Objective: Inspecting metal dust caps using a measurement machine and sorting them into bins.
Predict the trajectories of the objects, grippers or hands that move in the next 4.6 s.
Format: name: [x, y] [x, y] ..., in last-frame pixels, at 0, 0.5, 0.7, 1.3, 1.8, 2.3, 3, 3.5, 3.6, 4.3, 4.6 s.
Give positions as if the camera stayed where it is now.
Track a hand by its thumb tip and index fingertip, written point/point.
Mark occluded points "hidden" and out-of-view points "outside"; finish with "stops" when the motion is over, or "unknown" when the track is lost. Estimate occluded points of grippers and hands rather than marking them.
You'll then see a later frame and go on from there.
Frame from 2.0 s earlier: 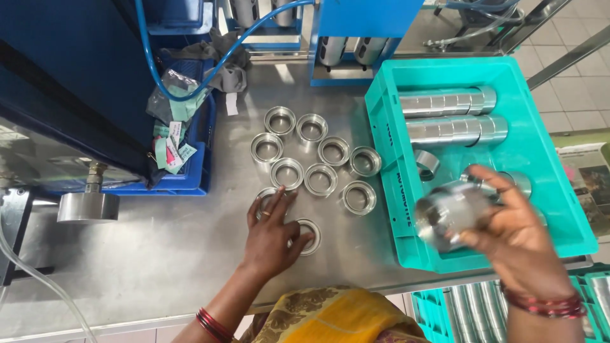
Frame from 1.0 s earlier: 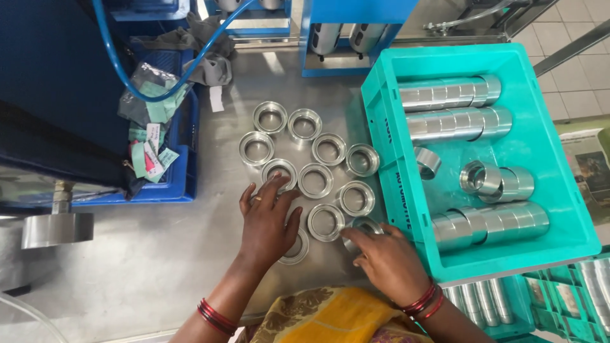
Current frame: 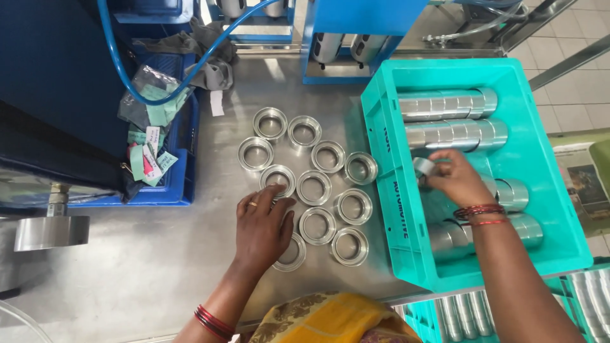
metal dust cap: [288, 252] [288, 252] [288, 252] [288, 252] [288, 252] [288, 252] [254, 249] [229, 248] [224, 248] [218, 246] [219, 248]
metal dust cap: [317, 226] [317, 226] [317, 226] [317, 226] [317, 226] [317, 226] [309, 224] [286, 216] stops
metal dust cap: [425, 170] [341, 271] [319, 268] [297, 271] [297, 271] [297, 271] [305, 271] [276, 256] [273, 255] [267, 253] [267, 253]
metal dust cap: [476, 191] [476, 191] [476, 191] [463, 181] [467, 175] [471, 170] [360, 273] [359, 228] stops
metal dust cap: [494, 198] [494, 198] [494, 198] hidden hidden hidden [365, 276] [343, 261] [327, 271] [304, 265] [304, 265]
metal dust cap: [513, 194] [513, 194] [513, 194] [513, 194] [513, 194] [513, 194] [513, 194] [513, 194] [513, 194] [445, 200] [464, 229]
left hand: [291, 214]/[292, 202] [289, 206]/[292, 195] [284, 205]/[287, 194] [265, 205]/[267, 189] [272, 211]/[270, 197] [273, 207]/[272, 190] [309, 264]/[312, 230] [267, 245]/[279, 224] [262, 244]/[277, 223] [257, 243]/[275, 225] [257, 248]/[275, 230]
right hand: [427, 180]/[431, 159] [359, 293]/[344, 261] [332, 295]/[321, 277] [467, 187]/[507, 156] unknown

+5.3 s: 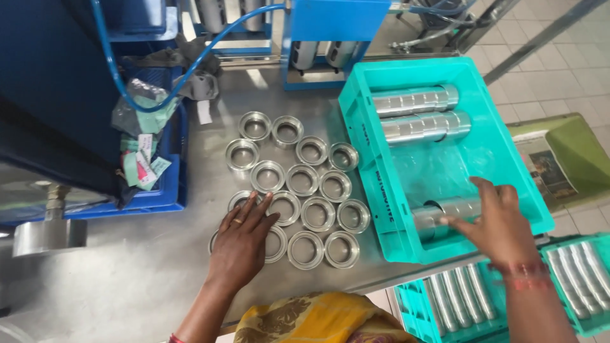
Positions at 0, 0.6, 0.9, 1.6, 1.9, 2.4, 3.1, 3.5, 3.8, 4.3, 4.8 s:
metal dust cap: [254, 126] [254, 126] [254, 126] [254, 126] [254, 126] [254, 126] [254, 126] [254, 126] [254, 126] [242, 111] [208, 142]
metal dust cap: [287, 131] [287, 131] [287, 131] [287, 131] [287, 131] [287, 131] [287, 131] [302, 123] [296, 118] [268, 137] [238, 157]
metal dust cap: [242, 154] [242, 154] [242, 154] [242, 154] [242, 154] [242, 154] [242, 154] [242, 154] [242, 154] [230, 151] [201, 175]
metal dust cap: [312, 151] [312, 151] [312, 151] [312, 151] [312, 151] [312, 151] [312, 151] [312, 151] [316, 139] [303, 151] [274, 164]
metal dust cap: [343, 156] [343, 156] [343, 156] [343, 156] [343, 156] [343, 156] [343, 156] [343, 156] [343, 156] [343, 156] [331, 154]
metal dust cap: [302, 180] [302, 180] [302, 180] [302, 180] [302, 180] [302, 180] [302, 180] [302, 180] [302, 180] [302, 180] [274, 198]
metal dust cap: [335, 186] [335, 186] [335, 186] [335, 186] [335, 186] [335, 186] [335, 186] [335, 186] [335, 186] [335, 186] [306, 175]
metal dust cap: [243, 204] [239, 204] [243, 207] [225, 204] stops
metal dust cap: [220, 244] [214, 244] [219, 246] [225, 244] [225, 244] [176, 250] [134, 241] stops
metal dust cap: [283, 208] [283, 208] [283, 208] [283, 208] [283, 208] [250, 215] [269, 212] [268, 205] [268, 198] hidden hidden
metal dust cap: [317, 213] [317, 213] [317, 213] [317, 213] [317, 213] [287, 226] [284, 221] stops
metal dust cap: [272, 243] [272, 243] [272, 243] [272, 243] [272, 243] [216, 254] [174, 255] stops
metal dust cap: [353, 216] [353, 216] [353, 216] [353, 216] [353, 216] [353, 216] [353, 216] [359, 207] [355, 203] [344, 202] [329, 207]
metal dust cap: [305, 250] [305, 250] [305, 250] [305, 250] [296, 252] hidden hidden hidden [243, 235] hidden hidden
metal dust cap: [341, 250] [341, 250] [341, 250] [341, 250] [341, 250] [293, 264] [274, 249] [273, 245] [273, 245] [273, 245] hidden
metal dust cap: hidden hidden hidden [450, 197] [372, 282] [342, 252] [302, 260] [290, 258] stops
metal dust cap: hidden hidden hidden [478, 188] [376, 261] [352, 251] [357, 245] [359, 242] [350, 238] [345, 245] [324, 248]
left hand: [261, 233]/[275, 215] [261, 233]/[274, 216] [267, 235]/[279, 219] [298, 245]/[297, 214] [324, 250]/[312, 210] [280, 263]/[281, 228] [275, 218]/[285, 193] [311, 141]/[311, 117] [337, 136]/[324, 121] [307, 153]/[288, 117] [266, 174]/[240, 140]
right hand: [449, 216]/[466, 180] [435, 202]/[441, 165] [427, 191]/[440, 141] [473, 213]/[473, 173] [377, 306]/[361, 278] [344, 280]/[327, 270] [327, 257]/[324, 230] [333, 232]/[352, 188] [326, 228]/[342, 186] [313, 231]/[332, 185] [292, 215]/[306, 183]

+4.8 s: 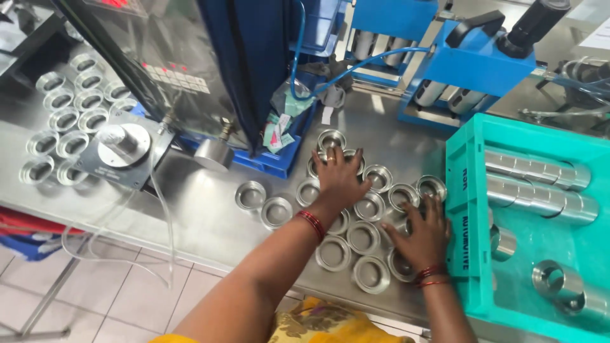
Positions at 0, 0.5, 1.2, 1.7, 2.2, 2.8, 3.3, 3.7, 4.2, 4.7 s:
metal dust cap: [331, 143] [311, 157] [304, 157] [296, 157] [296, 157] [296, 157] hidden hidden hidden hidden
metal dust cap: [353, 160] [332, 176] [326, 175] [318, 175] [318, 175] [318, 175] hidden hidden hidden hidden
metal dust cap: [317, 166] [298, 181] [292, 182] [287, 183] [287, 183] [287, 183] hidden hidden hidden hidden
metal dust cap: [377, 178] [355, 194] [355, 194] [355, 194] hidden hidden hidden hidden hidden hidden
metal dust cap: [431, 189] [418, 192] [414, 197] [414, 197] hidden hidden hidden hidden hidden hidden
metal dust cap: [369, 206] [346, 224] [346, 224] [346, 224] hidden hidden hidden hidden hidden hidden
metal dust cap: [403, 197] [390, 202] [384, 202] [384, 202] hidden hidden hidden hidden hidden hidden
metal dust cap: [415, 234] [401, 231] [405, 230] [405, 230] hidden hidden hidden hidden hidden hidden
metal dust cap: [404, 264] [377, 289] [377, 289] [377, 289] hidden hidden hidden hidden hidden hidden
metal dust cap: [502, 243] [502, 243] [494, 218] [415, 153] [369, 166] hidden hidden hidden hidden hidden
metal dust cap: hidden hidden hidden hidden hidden [307, 230] [269, 220] [211, 174] [208, 162] [175, 145]
left hand: [370, 181]/[358, 148] [347, 201]/[334, 170] [335, 201]/[321, 177] [277, 234]/[274, 203] [196, 263]/[202, 248] [192, 248]/[203, 239] [126, 219]/[135, 214] [59, 194]/[64, 187] [47, 176]/[51, 165] [65, 162]/[77, 125]
right hand: [381, 226]/[402, 203] [385, 235]/[388, 211] [480, 212]/[485, 204] [413, 162]/[424, 140] [359, 177]/[364, 162] [292, 240]/[297, 209] [246, 233]/[268, 206] [181, 174]/[215, 174] [179, 156]/[213, 162] [154, 147]/[171, 131]

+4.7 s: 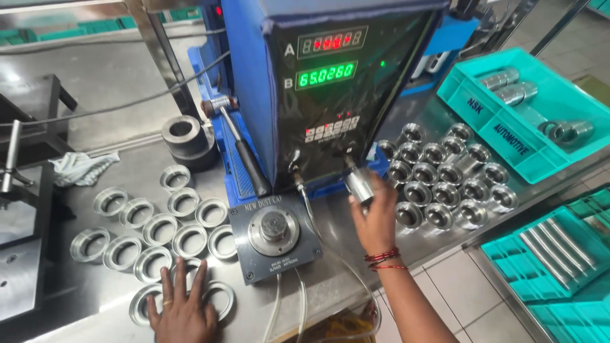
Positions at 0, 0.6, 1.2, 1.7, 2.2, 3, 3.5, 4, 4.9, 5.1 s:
metal dust cap: [360, 186] [353, 185] [278, 221] [272, 224] [269, 223] [269, 223] [268, 223] [254, 213] [220, 242] [223, 238]
metal dust cap: hidden hidden [377, 205] [377, 205] [369, 233] [360, 184] [360, 187] [311, 217] [274, 225] [274, 225]
metal dust cap: [190, 241] [190, 241] [190, 241] [190, 241] [190, 241] [190, 241] [190, 241] [190, 241] [168, 257] [163, 261]
left hand: [207, 304]/[200, 256] [193, 288]/[190, 270] [221, 293]/[222, 275] [269, 248]/[249, 219] [221, 233]/[187, 200] [212, 257]/[200, 236] [265, 245]/[250, 199] [275, 233]/[248, 182] [225, 265]/[217, 225] [229, 265]/[224, 234]
right hand: [352, 197]/[373, 170] [361, 184]/[356, 184] [266, 245]/[273, 200] [314, 231]/[319, 199] [357, 245]/[375, 214] [378, 183]/[362, 188] [378, 185]/[370, 186] [303, 240]/[308, 198] [362, 238]/[362, 226] [412, 236]/[413, 226]

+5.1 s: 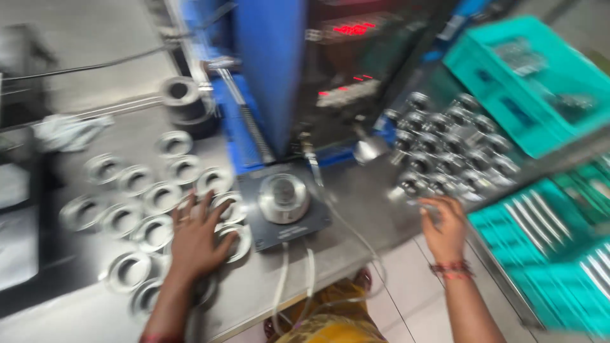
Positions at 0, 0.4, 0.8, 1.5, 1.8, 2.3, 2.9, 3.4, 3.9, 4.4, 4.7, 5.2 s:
metal dust cap: [227, 209] [199, 244] hidden hidden hidden hidden hidden hidden hidden hidden hidden hidden
metal dust cap: [283, 195] [283, 195] [283, 195] [280, 198] [280, 193] [282, 190] [225, 174] [188, 213] stops
metal dust cap: [412, 186] [413, 185] [395, 184] [373, 161] [368, 157] [371, 155] [292, 188] [275, 193] stops
metal dust cap: hidden [445, 186] [445, 186] [445, 186] [445, 186] [445, 186] [445, 186] [445, 186] [416, 203] [377, 155] [375, 157] [368, 152]
metal dust cap: [214, 183] [185, 214] [143, 232] [143, 232] [143, 232] [143, 232] [143, 232] hidden hidden hidden hidden hidden
metal dust cap: [165, 231] [155, 240] [111, 264] [111, 264] [111, 264] [111, 264] [111, 264] hidden hidden hidden hidden hidden
left hand: [234, 236]/[228, 205] [188, 279]/[192, 247] [215, 245]/[216, 220] [266, 227]/[263, 196] [277, 218]/[263, 188] [271, 209]/[253, 160] [256, 193]/[213, 146] [203, 222]/[188, 195] [223, 204]/[212, 181] [199, 224]/[193, 206] [206, 226]/[204, 211] [226, 215]/[223, 201]
right hand: [420, 209]/[421, 199] [396, 204]/[414, 186] [378, 194]/[400, 175] [357, 172]/[392, 157] [383, 159]/[374, 161] [387, 153]/[386, 151] [284, 214]/[285, 161] [296, 207]/[307, 165] [398, 212]/[425, 191] [353, 172]/[389, 154] [356, 171]/[390, 155] [388, 156]/[367, 166]

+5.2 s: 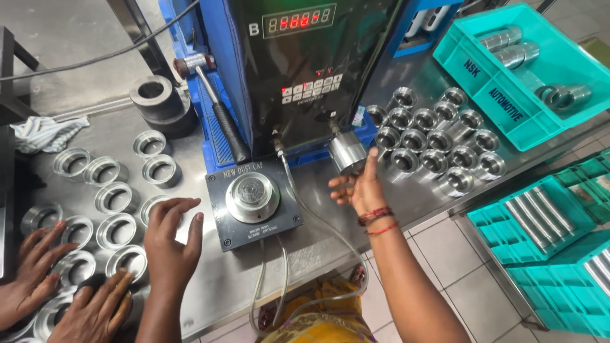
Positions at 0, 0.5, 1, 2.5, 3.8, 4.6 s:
metal dust cap: [252, 194] [253, 198] [253, 196] [160, 219] [160, 219] hidden
metal dust cap: [348, 153] [349, 156] [350, 157] [253, 196] [254, 203] [186, 195]
metal dust cap: [405, 161] [405, 161] [405, 161] [392, 193] [347, 162] [257, 196]
left hand: [200, 219]/[197, 205] [264, 213]/[230, 182] [244, 208]/[225, 173] [212, 222]/[218, 205] [263, 224]/[236, 176] [220, 208]/[179, 170]
right hand: [368, 157]/[350, 168] [373, 158]/[362, 160] [353, 157]/[355, 153] [380, 200]/[402, 177] [361, 163]/[356, 159] [251, 220]/[249, 172]

